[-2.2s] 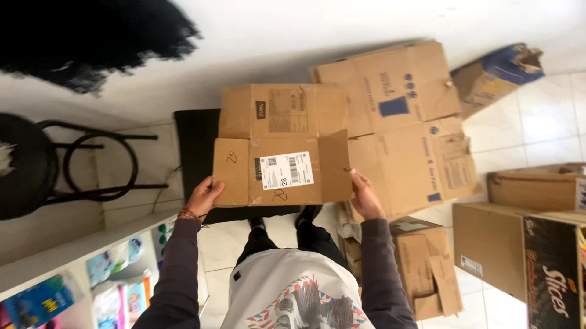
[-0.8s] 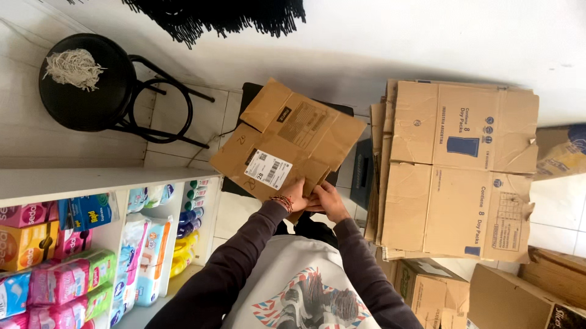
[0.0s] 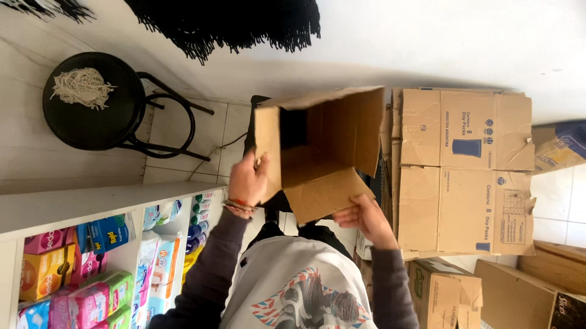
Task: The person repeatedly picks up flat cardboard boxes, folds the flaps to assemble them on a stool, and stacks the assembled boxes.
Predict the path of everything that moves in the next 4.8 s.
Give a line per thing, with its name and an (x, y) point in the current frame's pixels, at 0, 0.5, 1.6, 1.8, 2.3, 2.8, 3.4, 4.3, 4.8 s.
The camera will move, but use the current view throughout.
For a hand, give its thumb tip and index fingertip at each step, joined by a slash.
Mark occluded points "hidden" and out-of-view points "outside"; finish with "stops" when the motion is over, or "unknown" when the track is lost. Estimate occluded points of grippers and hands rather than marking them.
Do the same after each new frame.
small brown cardboard box with shipping label: (319, 151) (310, 139) (316, 151) (320, 152) (324, 159) (321, 156) (315, 155) stops
left hand: (269, 157)/(265, 156) (267, 147)/(267, 134) (273, 142)/(268, 128) (277, 143)/(275, 117) (313, 156)/(298, 116) (284, 148)/(284, 126) (332, 155)/(331, 135) (319, 156)/(325, 144) (308, 164)/(301, 145)
right hand: (351, 198)/(342, 206) (310, 202)/(309, 168) (308, 165)/(320, 119) (299, 181)/(312, 149) (352, 152)/(369, 132) (347, 149)/(366, 138) (349, 152)/(355, 135) (317, 171)/(315, 160) (309, 163)/(314, 165)

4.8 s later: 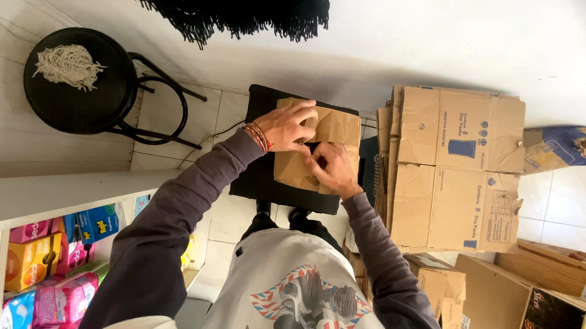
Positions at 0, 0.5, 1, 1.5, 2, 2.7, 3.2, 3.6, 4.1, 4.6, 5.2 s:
small brown cardboard box with shipping label: (317, 146) (316, 149) (316, 166) (325, 162) (321, 162) (318, 160) (319, 159) (320, 160) (322, 161) (319, 161) (324, 132)
left hand: (307, 159)/(300, 139) (294, 156)/(284, 147) (290, 134)/(292, 123) (293, 186)/(312, 154) (308, 170)/(299, 156) (301, 151)/(333, 128) (304, 171)/(301, 126) (313, 181)/(300, 129) (300, 156)/(307, 125) (302, 159)/(277, 136) (260, 115)/(282, 119)
right hand: (308, 158)/(313, 160) (308, 163)/(321, 170) (301, 177)/(316, 179) (303, 180)/(314, 176) (318, 182)/(325, 186) (312, 181)/(324, 160) (313, 176)/(316, 159) (319, 179)/(318, 174) (309, 176)/(316, 158) (338, 172)/(354, 154) (390, 136)/(362, 133)

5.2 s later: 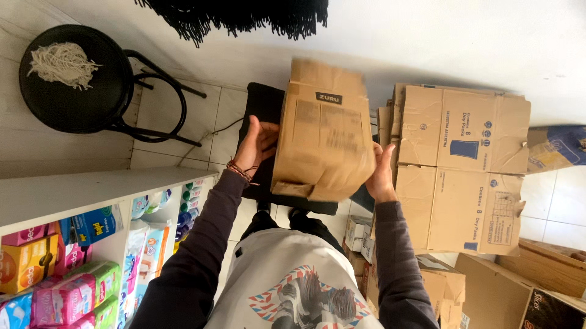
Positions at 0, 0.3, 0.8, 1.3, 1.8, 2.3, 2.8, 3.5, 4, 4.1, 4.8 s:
small brown cardboard box with shipping label: (323, 133) (324, 119) (309, 142) (304, 143) (300, 147) (306, 142) (304, 143) (304, 140) (298, 141) (301, 140) (303, 145)
left hand: (257, 116)/(281, 119) (292, 166)/(275, 127) (282, 186)/(272, 136) (275, 167)/(254, 165) (305, 169)/(303, 149) (323, 138)/(327, 125) (332, 122)/(330, 111) (294, 150)/(302, 144) (285, 148)/(280, 133) (289, 141)/(280, 129) (288, 134)/(281, 115)
right hand: (391, 137)/(363, 133) (370, 148)/(354, 139) (334, 140)/(366, 118) (350, 135)/(333, 125) (334, 140)/(337, 106) (338, 147)/(344, 129) (332, 164)/(326, 145) (305, 161)/(300, 146) (290, 145)/(293, 147) (295, 139)/(302, 155) (312, 159)/(316, 147)

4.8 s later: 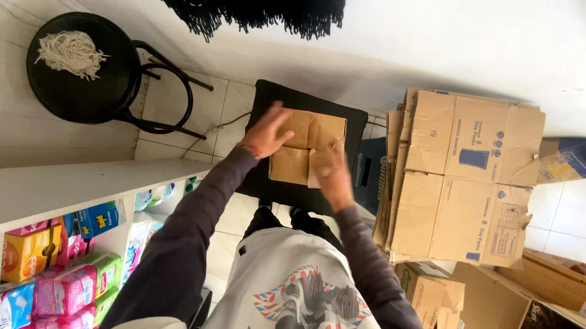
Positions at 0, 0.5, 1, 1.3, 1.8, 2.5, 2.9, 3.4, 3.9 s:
small brown cardboard box with shipping label: (308, 148) (316, 149) (339, 138) (350, 190) (348, 299) outside outside outside outside
left hand: (293, 136)/(288, 116) (295, 152)/(282, 134) (282, 113)/(295, 128) (327, 147)/(332, 151) (358, 273)/(361, 262) outside outside outside outside
right hand: (317, 162)/(321, 151) (342, 145)/(348, 146) (365, 186)/(364, 180) (392, 237)/(382, 212) outside/(349, 326) outside outside outside outside

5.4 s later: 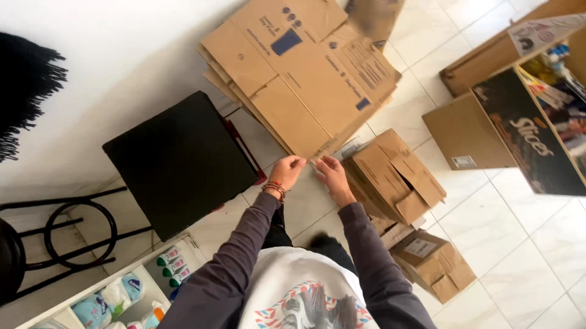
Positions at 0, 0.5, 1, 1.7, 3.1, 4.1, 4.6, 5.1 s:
Doy Packs cardboard box with blue print: (302, 69) (305, 72) (316, 66) (236, 126) (197, 132) (190, 133) (186, 131) (192, 134)
left hand: (307, 161)/(306, 162) (287, 142)/(287, 144) (260, 128)/(249, 101) (163, 193)/(158, 159) (94, 204)/(100, 195) (39, 183)/(48, 187) (55, 180)/(57, 177) (50, 168)/(37, 151)
right hand: (317, 159)/(324, 157) (318, 129)/(323, 141) (341, 124)/(344, 119) (304, 141)/(304, 133) (214, 126)/(223, 97) (208, 86)/(209, 76) (115, 204)/(77, 134) (135, 165)/(118, 115)

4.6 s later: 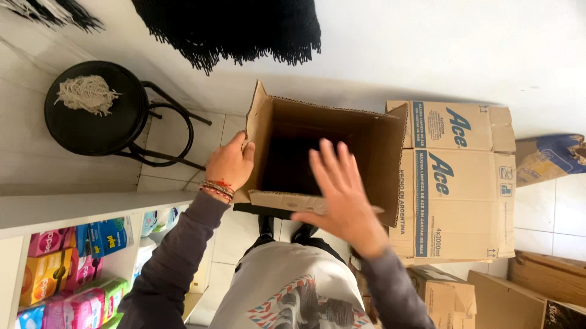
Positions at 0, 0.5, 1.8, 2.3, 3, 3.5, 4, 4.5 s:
Doy Packs cardboard box with blue print: (322, 154) (322, 158) (321, 156) (312, 152) (314, 159) (310, 159) (314, 158) (308, 152)
left hand: (253, 146)/(246, 137) (269, 145)/(261, 118) (347, 137)/(337, 113) (341, 103)/(332, 93) (341, 148)/(334, 122) (294, 193)/(307, 153) (294, 173)/(288, 149) (296, 151)/(286, 137)
right hand: (296, 213)/(321, 150) (299, 171)/(325, 133) (371, 167)/(376, 136) (365, 178)/(360, 151) (317, 179)/(316, 157) (309, 173)/(305, 160) (309, 169)/(317, 168) (304, 183)/(322, 185)

